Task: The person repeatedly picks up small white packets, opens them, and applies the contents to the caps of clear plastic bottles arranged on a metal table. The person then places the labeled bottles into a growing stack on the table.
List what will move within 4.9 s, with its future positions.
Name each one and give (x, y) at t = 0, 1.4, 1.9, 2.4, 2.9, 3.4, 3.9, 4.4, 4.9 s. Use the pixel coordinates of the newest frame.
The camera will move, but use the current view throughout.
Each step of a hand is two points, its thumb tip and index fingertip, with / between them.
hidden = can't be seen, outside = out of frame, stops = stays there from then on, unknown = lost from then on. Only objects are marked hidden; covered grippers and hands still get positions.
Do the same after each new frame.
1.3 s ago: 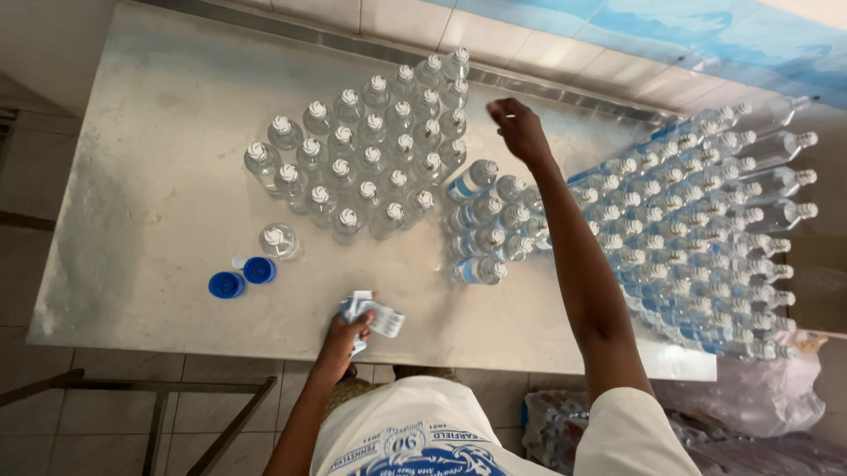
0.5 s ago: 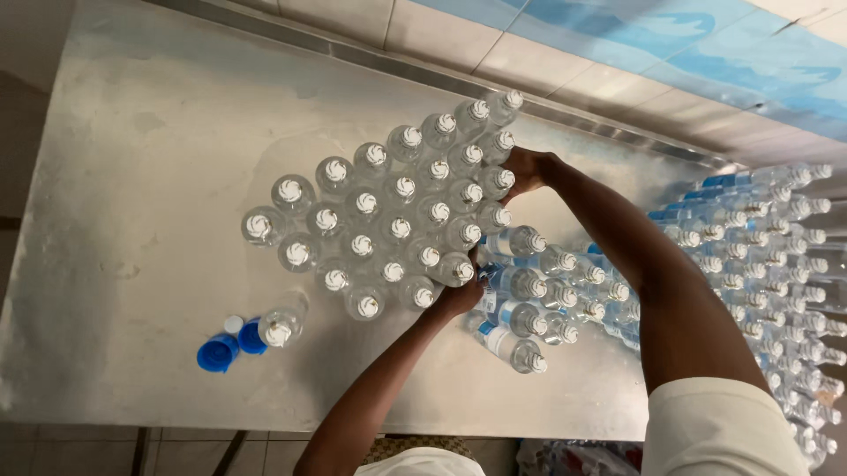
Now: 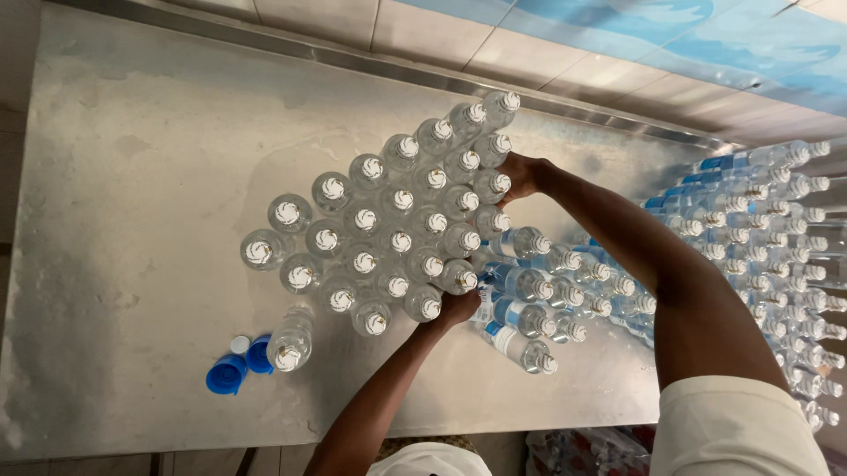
stack of white and blue labels: (482, 299) (450, 330) (398, 424) (396, 436) (374, 461) outside outside (387, 449) (392, 428)
cluster of unlabeled clear bottles: (384, 222) (363, 235) stops
clear bottle with white cap: (499, 110) (514, 123) (507, 205) (470, 340) (430, 421) (440, 448) (440, 448) (440, 448) (439, 435)
clear bottle with white cap: (491, 223) (456, 237) stops
clear bottle with white cap: (458, 278) (427, 289) stops
clear bottle with white cap: (423, 303) (394, 317) stops
white and blue sleeve label: hidden hidden hidden hidden hidden outside outside (431, 428) (430, 420)
left hand: (495, 285)/(485, 252) (451, 330)/(453, 286) (401, 427)/(401, 405) (404, 445)/(399, 427) (393, 472)/(388, 451) outside/(392, 467) outside (420, 462)/(405, 428) (415, 438)/(404, 415)
right hand: (465, 158)/(457, 183) (523, 106)/(534, 88) (511, 186)/(517, 178) (474, 336)/(484, 328) (431, 431)/(428, 411) outside outside/(456, 465) (454, 439)/(450, 429) (428, 454)/(450, 415)

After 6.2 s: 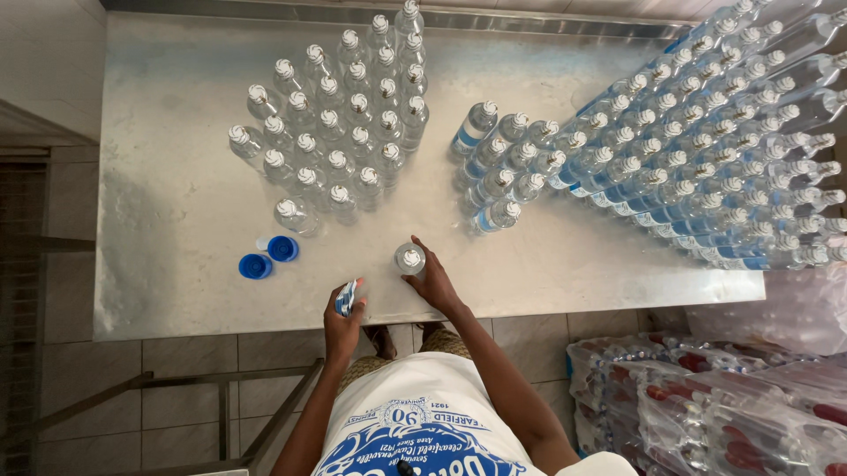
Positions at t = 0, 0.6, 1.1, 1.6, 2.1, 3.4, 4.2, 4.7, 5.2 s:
stack of white and blue labels: (347, 297) (347, 296) (344, 298) (339, 296) (364, 288) (360, 288) (347, 293) stops
clear bottle with white cap: (410, 259) (410, 259) (407, 258) (442, 176) (455, 86) (450, 162) (451, 149) (447, 141) (448, 109)
white and blue sleeve label: (409, 263) (409, 263) (405, 261) (438, 183) (458, 88) (448, 160) (447, 149) (444, 141) (447, 108)
left hand: (362, 306)/(357, 287) (363, 304)/(358, 284) (361, 305)/(355, 286) (357, 303)/(353, 287) (384, 291)/(377, 278) (377, 293)/(373, 279) (367, 299)/(363, 282) stops
right hand: (402, 284)/(413, 239) (399, 284)/(412, 242) (400, 281)/(400, 253) (443, 179)/(444, 162) (459, 80)/(456, 62) (463, 171)/(451, 155) (462, 156)/(451, 138) (460, 146)/(445, 128) (458, 111)/(445, 93)

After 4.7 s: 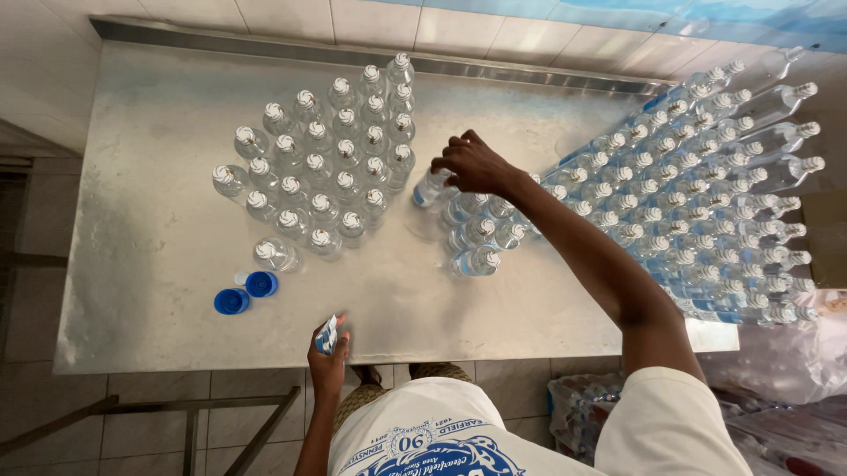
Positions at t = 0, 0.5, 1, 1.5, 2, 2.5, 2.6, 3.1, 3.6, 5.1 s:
stack of white and blue labels: (327, 336) (326, 337) (332, 330) (329, 330) (340, 338) (376, 348) (376, 354) (371, 361) (363, 338) (332, 366)
clear bottle with white cap: (431, 186) (434, 155) (439, 154) stops
clear bottle with white cap: (401, 164) (401, 164) (401, 164) (395, 172) (407, 250) (405, 269) stops
white and blue sleeve label: (426, 192) (431, 161) stops
white and blue sleeve label: hidden hidden hidden hidden hidden hidden (381, 346) (383, 342) (407, 267) (399, 270)
left hand: (345, 342)/(342, 327) (344, 346)/(342, 327) (351, 336)/(347, 321) (349, 338)/(345, 324) (340, 336)/(360, 321) (369, 336)/(401, 338) (370, 337)/(403, 342) (365, 342)/(398, 349) (352, 322)/(386, 319) (320, 351)/(354, 343)
right hand: (442, 196)/(429, 178) (442, 162)/(430, 144) (448, 160)/(436, 144) (383, 173)/(389, 155) (407, 251)/(414, 241) (398, 312)/(401, 290) (391, 336)/(392, 308) (399, 335)/(396, 312) (418, 268)/(414, 255) (391, 289)/(417, 239)

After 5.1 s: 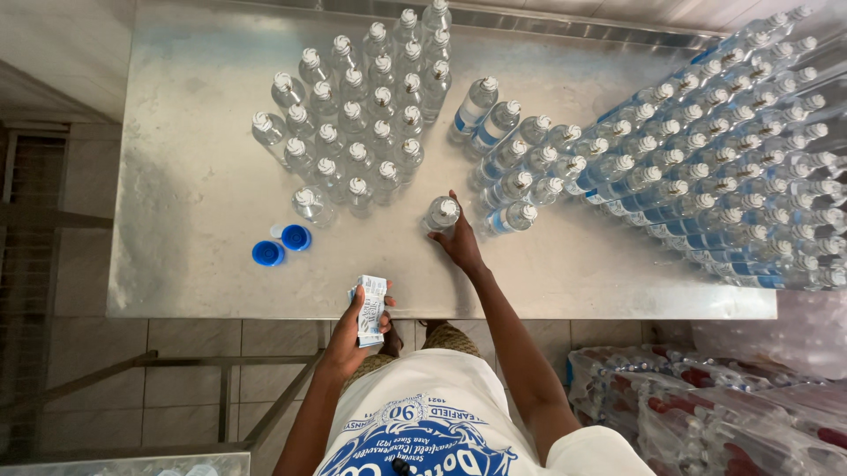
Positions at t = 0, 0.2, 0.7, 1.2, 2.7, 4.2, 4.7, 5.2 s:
stack of white and blue labels: (371, 311) (373, 311) (379, 301) (382, 297) (377, 297) (409, 305) (410, 307) (405, 291)
clear bottle with white cap: (441, 216) (440, 217) (442, 211) (469, 150) (471, 132) stops
clear bottle with white cap: (409, 157) (409, 157) (409, 157) (409, 157) (408, 157) (431, 225) stops
white and blue sleeve label: (435, 221) (436, 222) (439, 216) (464, 157) (465, 143) stops
white and blue sleeve label: hidden hidden hidden hidden hidden (415, 295) (418, 292) (432, 230)
left hand: (360, 294)/(390, 291) (363, 293)/(392, 292) (372, 287)/(399, 283) (373, 283)/(401, 278) (366, 282)/(397, 279) (407, 286)/(436, 289) (407, 286)/(436, 291) (397, 272)/(429, 275)
right hand: (426, 240)/(453, 190) (426, 241)/(453, 188) (444, 230)/(443, 204) (465, 150)/(471, 138) (399, 188)/(402, 139) (427, 287)/(428, 273) (434, 283)/(422, 266) (443, 231)/(439, 219)

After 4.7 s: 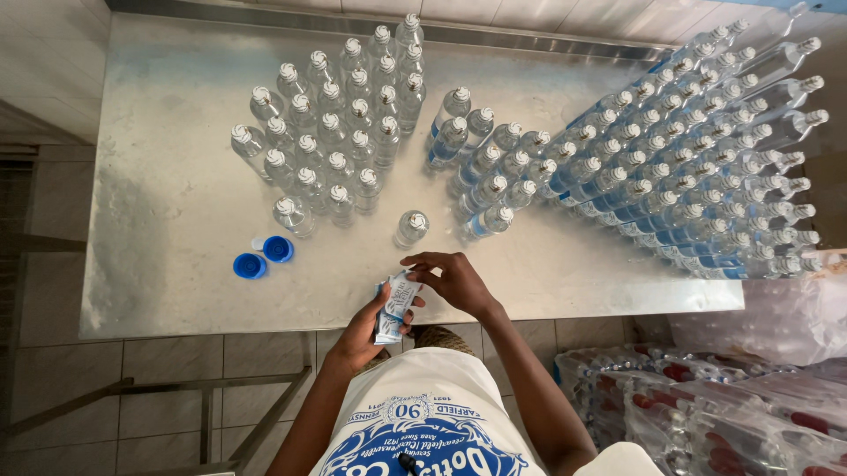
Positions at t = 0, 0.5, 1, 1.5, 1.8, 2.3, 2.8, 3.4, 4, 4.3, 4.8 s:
stack of white and blue labels: (393, 311) (387, 296) (377, 304) (372, 309) (365, 315) (363, 314) (369, 307) (369, 303) (361, 309) (359, 314) (377, 309)
clear bottle with white cap: (412, 227) (412, 227) (411, 227) (411, 229) (410, 229) (410, 227) (437, 192) (444, 172) stops
clear bottle with white cap: (367, 186) (367, 186) (367, 186) (367, 186) (367, 186) (367, 186) (367, 186) (367, 186) (365, 188) (386, 210) (411, 242)
white and blue sleeve label: (400, 295) (411, 234) (408, 230) (408, 234) (405, 235) (406, 232) (433, 199) (439, 180) stops
left hand: (388, 289)/(418, 294) (379, 277)/(411, 279) (367, 285)/(398, 285) (361, 292)/(393, 291) (352, 298)/(385, 296) (351, 295)/(384, 294) (355, 289)/(389, 288) (356, 285)/(389, 283) (348, 291)/(381, 288) (346, 296)/(380, 295) (369, 289)/(402, 293)
right hand: (415, 285)/(402, 269) (422, 234)/(417, 222) (423, 250)/(426, 218) (405, 251)/(420, 209) (399, 252)/(413, 220) (400, 253)/(428, 204) (435, 207)/(429, 175) (447, 184)/(448, 156) (356, 219)/(369, 167) (370, 231)/(395, 196) (394, 263)/(419, 230)

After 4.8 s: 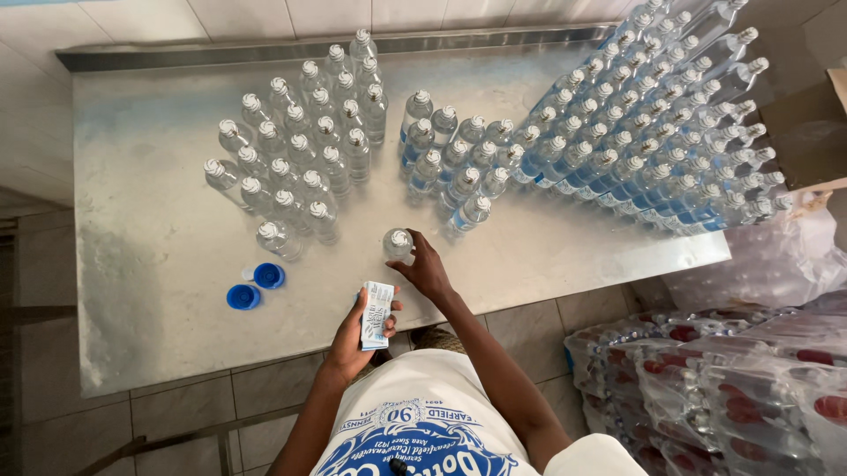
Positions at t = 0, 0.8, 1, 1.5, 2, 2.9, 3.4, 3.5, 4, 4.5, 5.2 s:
stack of white and blue labels: (376, 316) (383, 309) (385, 304) (384, 304) (390, 301) (393, 302) (392, 305) (391, 307) (394, 324) (390, 329) (373, 310)
white and blue sleeve label: hidden hidden hidden hidden hidden hidden hidden hidden (398, 316) (395, 316) (400, 243)
left hand: (364, 297)/(397, 297) (369, 292)/(401, 288) (370, 288)/(402, 283) (369, 287)/(401, 283) (376, 283)/(407, 281) (381, 284)/(411, 283) (379, 287)/(409, 285) (378, 288)/(409, 287) (392, 301)/(415, 311) (389, 308)/(414, 316) (360, 293)/(392, 291)
right hand: (385, 268)/(404, 233) (448, 163)/(445, 144) (447, 159)/(446, 139) (471, 161)/(470, 147) (459, 187)/(461, 175) (479, 221)/(476, 204) (470, 220)/(473, 189) (459, 235)/(461, 212) (405, 313)/(399, 286) (409, 306)/(403, 290) (412, 246)/(408, 235)

